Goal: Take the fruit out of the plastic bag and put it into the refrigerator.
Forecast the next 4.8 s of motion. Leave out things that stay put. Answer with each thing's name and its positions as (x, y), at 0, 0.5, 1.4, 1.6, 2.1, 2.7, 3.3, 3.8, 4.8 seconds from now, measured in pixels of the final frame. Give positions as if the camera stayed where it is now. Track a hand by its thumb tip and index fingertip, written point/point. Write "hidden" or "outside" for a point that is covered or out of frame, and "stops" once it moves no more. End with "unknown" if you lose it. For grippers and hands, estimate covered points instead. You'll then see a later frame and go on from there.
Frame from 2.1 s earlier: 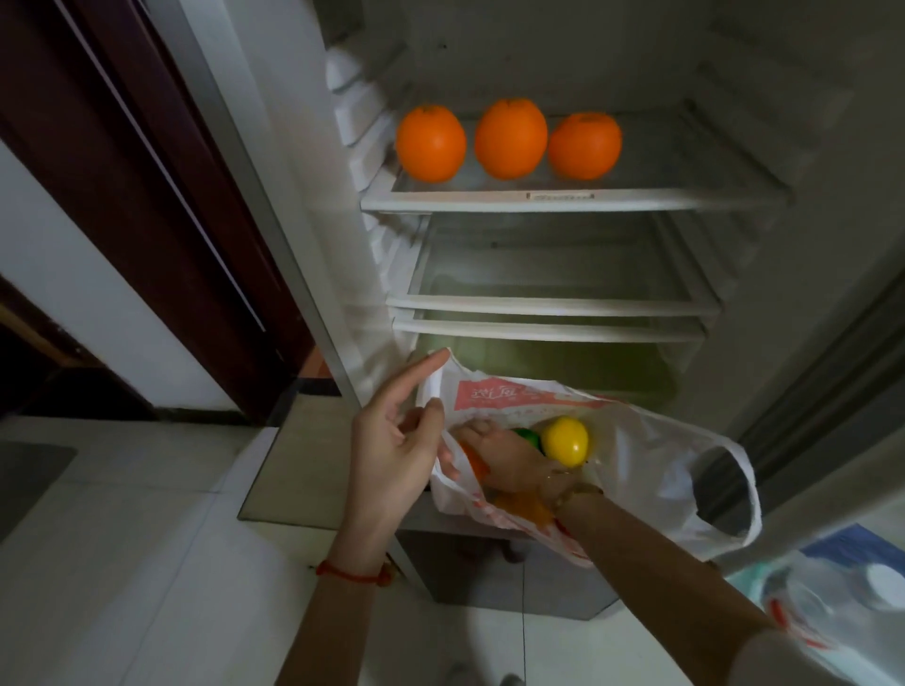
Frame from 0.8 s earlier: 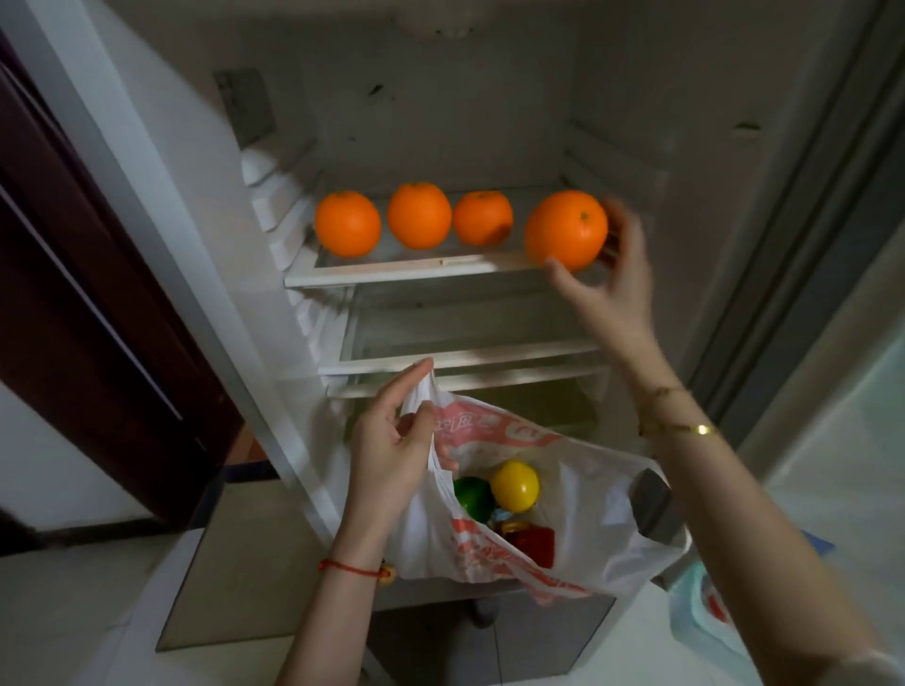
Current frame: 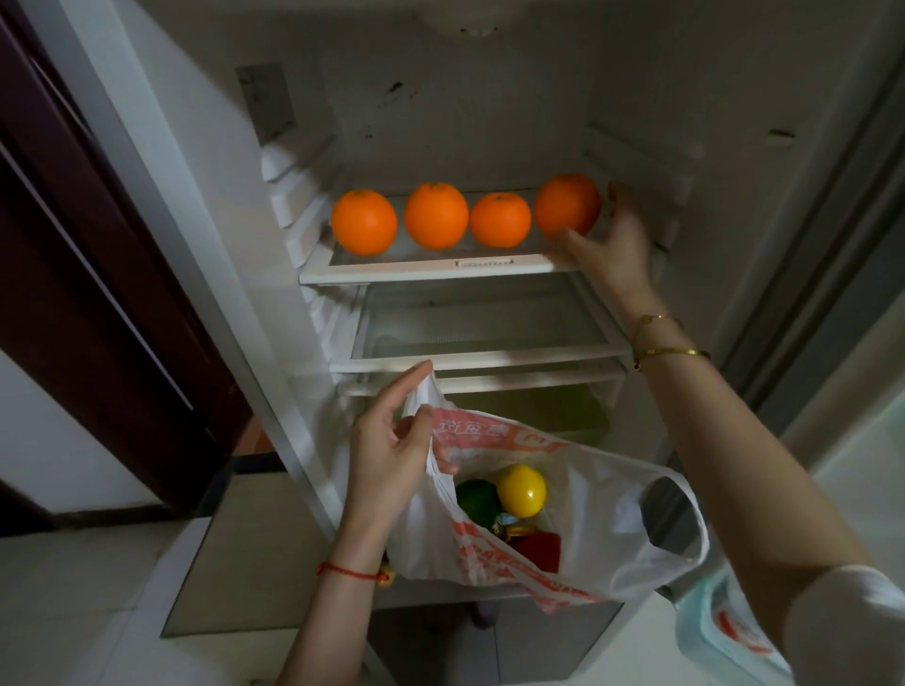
white plastic bag with red print: (559, 509) (549, 533) (539, 526) (535, 518) (557, 512) (554, 508) (554, 518) (547, 551) (516, 541)
orange: (568, 206) (552, 194) stops
yellow apple: (522, 491) (522, 491) (507, 465) (533, 403) (603, 218) (577, 218) stops
green bell pepper: (478, 502) (478, 502) (478, 502) (478, 502) (478, 502) (478, 502) (478, 502) (478, 502) (455, 498)
left hand: (424, 408)/(429, 360) (408, 437)/(411, 388) (421, 437)/(423, 388) (428, 425)/(429, 373) (433, 409)/(438, 359) (430, 405)/(433, 358) (420, 423)/(422, 374) (416, 456)/(417, 404) (408, 455)/(411, 403)
right hand: (558, 227)/(603, 189) (510, 480)/(514, 479) (496, 487)/(518, 427) (521, 412)/(545, 364) (575, 235)/(624, 192) (556, 224)/(610, 161) (582, 257)/(607, 240) (497, 518)/(489, 489) (462, 519)/(456, 460)

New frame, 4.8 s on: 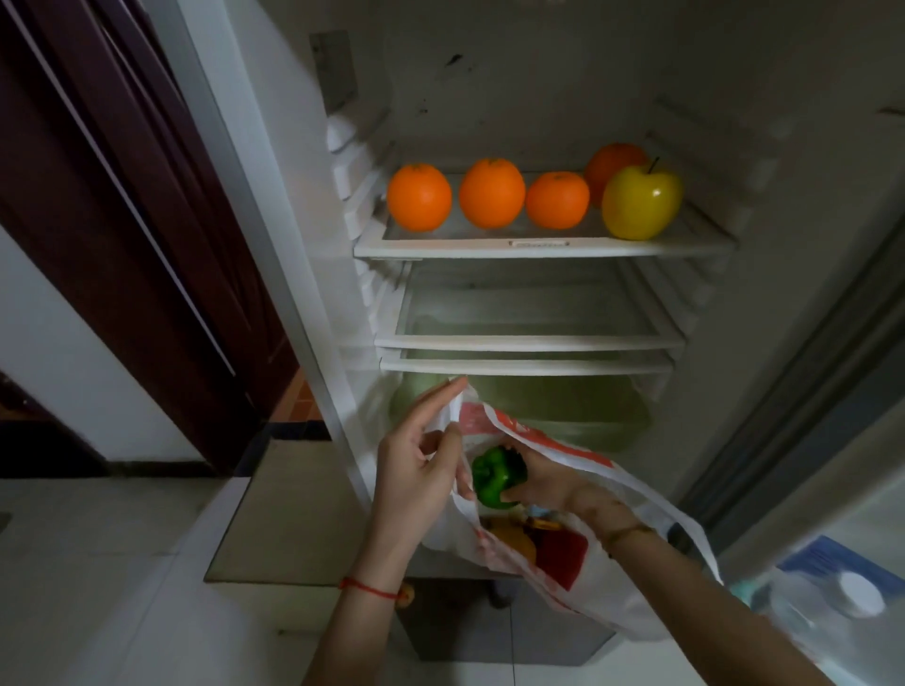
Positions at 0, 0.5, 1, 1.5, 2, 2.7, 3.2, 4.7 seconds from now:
white plastic bag with red print: (559, 523) (546, 497) (512, 489) (527, 495) (553, 524) (562, 526) (577, 534) (533, 499)
green bell pepper: (498, 477) (488, 318) (426, 292) stops
red bell pepper: (561, 556) (561, 556) (561, 556) (561, 556) (561, 556) (554, 555) (532, 466) (475, 301)
left hand: (454, 430)/(461, 380) (448, 395)/(454, 349) (439, 392)/(442, 346) (449, 395)/(453, 347) (457, 423)/(463, 374) (455, 452)/(469, 400) (467, 430)/(471, 381) (446, 398)/(454, 351)
right hand: (496, 499)/(492, 442) (491, 338)/(509, 306) (422, 306)/(450, 278) (449, 303)/(474, 283) (525, 497)/(527, 495) (560, 575)/(558, 524) (532, 487)/(529, 434) (471, 319)/(493, 268)

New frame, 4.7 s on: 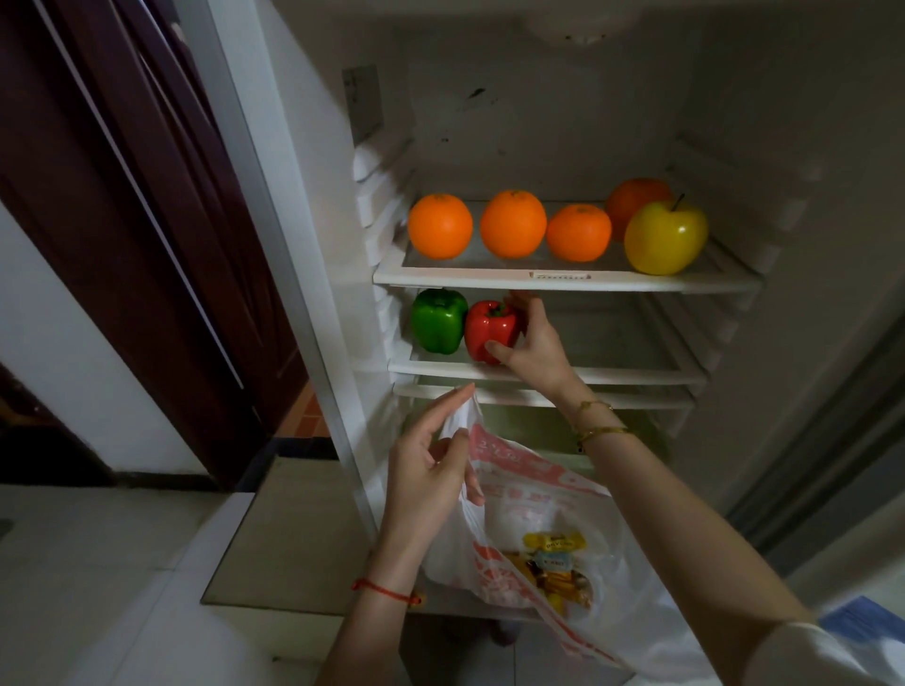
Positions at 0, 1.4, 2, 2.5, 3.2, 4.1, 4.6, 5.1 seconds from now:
white plastic bag with red print: (552, 545) (604, 592) (608, 582) (576, 566) (562, 551) (593, 579) (609, 595) (610, 580)
small yellow-brown fruit: hidden (509, 581) (502, 568) (547, 417) (544, 337) (554, 336) stops
left hand: (462, 433)/(473, 384) (469, 493)/(480, 440) (466, 484)/(477, 430) (468, 458)/(476, 405) (470, 438)/(478, 389) (471, 472)/(484, 419) (475, 497)/(490, 443) (483, 497)/(501, 443)
right hand: (487, 348)/(511, 298) (492, 581)/(495, 549) (506, 576)/(505, 548) (555, 441)/(564, 409) (538, 337)/(564, 327) (553, 460)/(551, 469) (564, 565)/(557, 534) (560, 588)/(557, 550)

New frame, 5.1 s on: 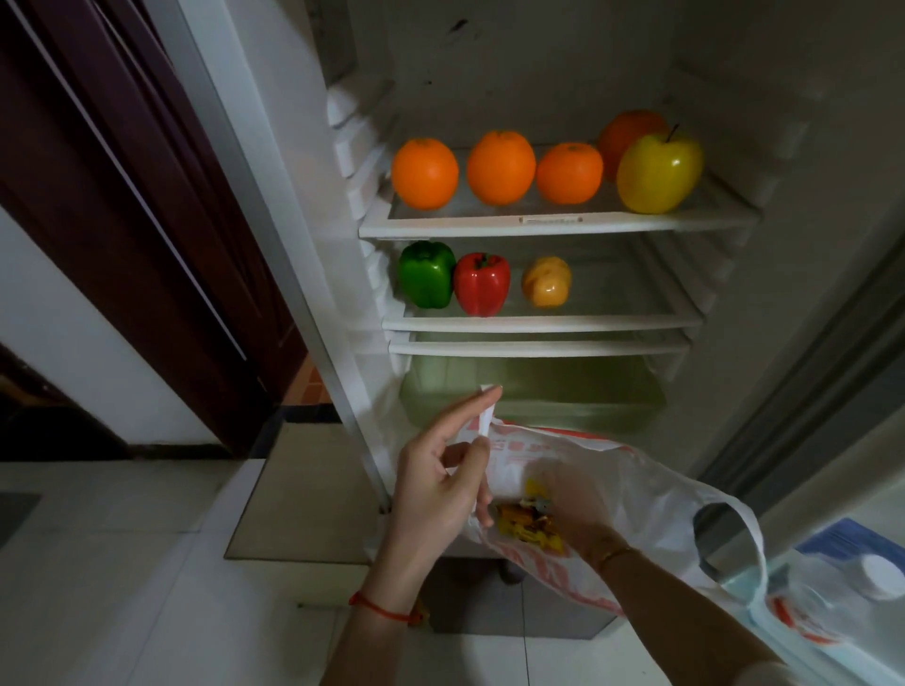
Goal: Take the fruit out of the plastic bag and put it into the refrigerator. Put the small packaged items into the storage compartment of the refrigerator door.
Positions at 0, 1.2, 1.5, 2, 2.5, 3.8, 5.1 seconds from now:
white plastic bag with red print: (601, 509) (612, 528) (613, 530) (652, 557) (663, 563) (655, 548) (653, 521)
yellow and blue wrapped candies: (536, 496) (575, 470) (736, 529) outside outside (827, 670) (827, 670)
yellow wrapped candies: (523, 529) (523, 529) hidden hidden hidden (553, 542) (550, 494)
left hand: (478, 440)/(494, 387) (549, 422)/(569, 368) (608, 432)/(636, 381) (635, 442)/(664, 390) (624, 454)/(647, 401) (560, 476)/(581, 423) (562, 445)/(581, 393)
right hand: (560, 527)/(557, 493) (564, 481)/(581, 489) (696, 517)/(691, 514) outside (829, 656)/outside (569, 540)/(564, 522) (527, 517)/(540, 505)

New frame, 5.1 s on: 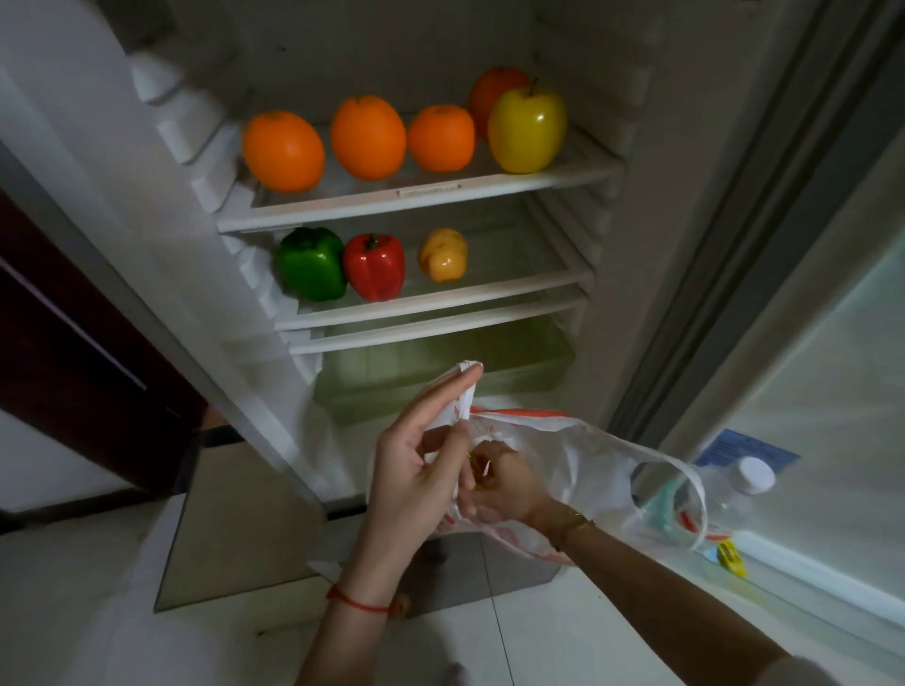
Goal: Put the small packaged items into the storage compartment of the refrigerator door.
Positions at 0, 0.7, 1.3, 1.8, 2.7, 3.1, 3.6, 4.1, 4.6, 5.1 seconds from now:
white plastic bag with red print: (559, 474) (581, 506) (596, 518) (592, 523) (569, 497) (551, 476) (541, 473) (545, 488) (593, 581) outside
yellow wrapped candies: (478, 464) (744, 486) (759, 545) (737, 550) stops
gold wrapped candies: (504, 489) (504, 489) (504, 489) (504, 489) (504, 489) (484, 492) (483, 495) (537, 493) (639, 491) (821, 557)
left hand: (467, 419)/(477, 363) (579, 409)/(597, 357) (583, 436)/(611, 382) (546, 438)/(572, 382) (479, 439)/(491, 380) (459, 423)/(471, 367) (458, 416)/(469, 361) (484, 414)/(502, 356) (610, 468)/(645, 399) (652, 546)/(692, 480)
right hand: (461, 490)/(473, 475) (723, 498)/(738, 497) (734, 546)/(769, 568) (769, 512)/(775, 553) (509, 504)/(507, 481) (490, 500)/(489, 478) (491, 532)/(493, 493) (483, 484)/(492, 471) (638, 495)/(640, 499) (823, 555)/(833, 596)

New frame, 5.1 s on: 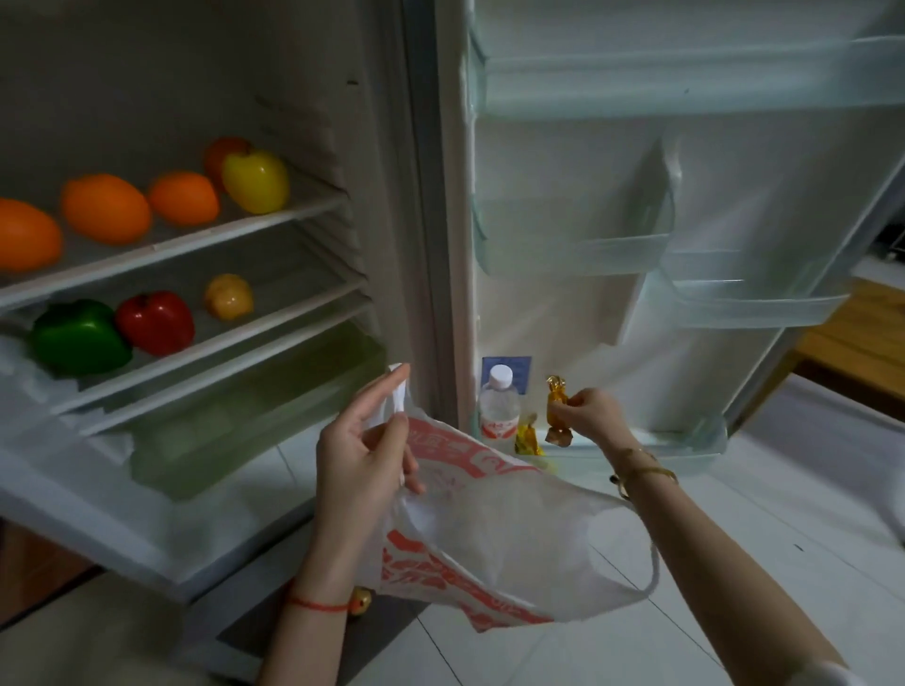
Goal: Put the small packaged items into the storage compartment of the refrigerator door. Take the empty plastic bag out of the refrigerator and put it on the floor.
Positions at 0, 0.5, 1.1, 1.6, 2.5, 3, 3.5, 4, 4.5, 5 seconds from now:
white plastic bag with red print: (488, 530) (499, 565) (499, 547) (438, 549) outside outside (13, 625) (91, 594) (93, 605) (93, 605)
gold wrapped candies: (559, 410) (527, 431) (533, 434) hidden hidden hidden hidden hidden hidden hidden
left hand: (401, 416)/(406, 362) (424, 457)/(423, 405) (405, 461)/(399, 410) (315, 529)/(298, 478) outside outside outside (29, 651)/(38, 628) outside outside
right hand: (555, 407)/(567, 428) (520, 430)/(537, 444) (545, 436)/(568, 451) (523, 457)/(535, 465) (52, 646)/(43, 663) outside outside (40, 563)/(47, 534) outside outside

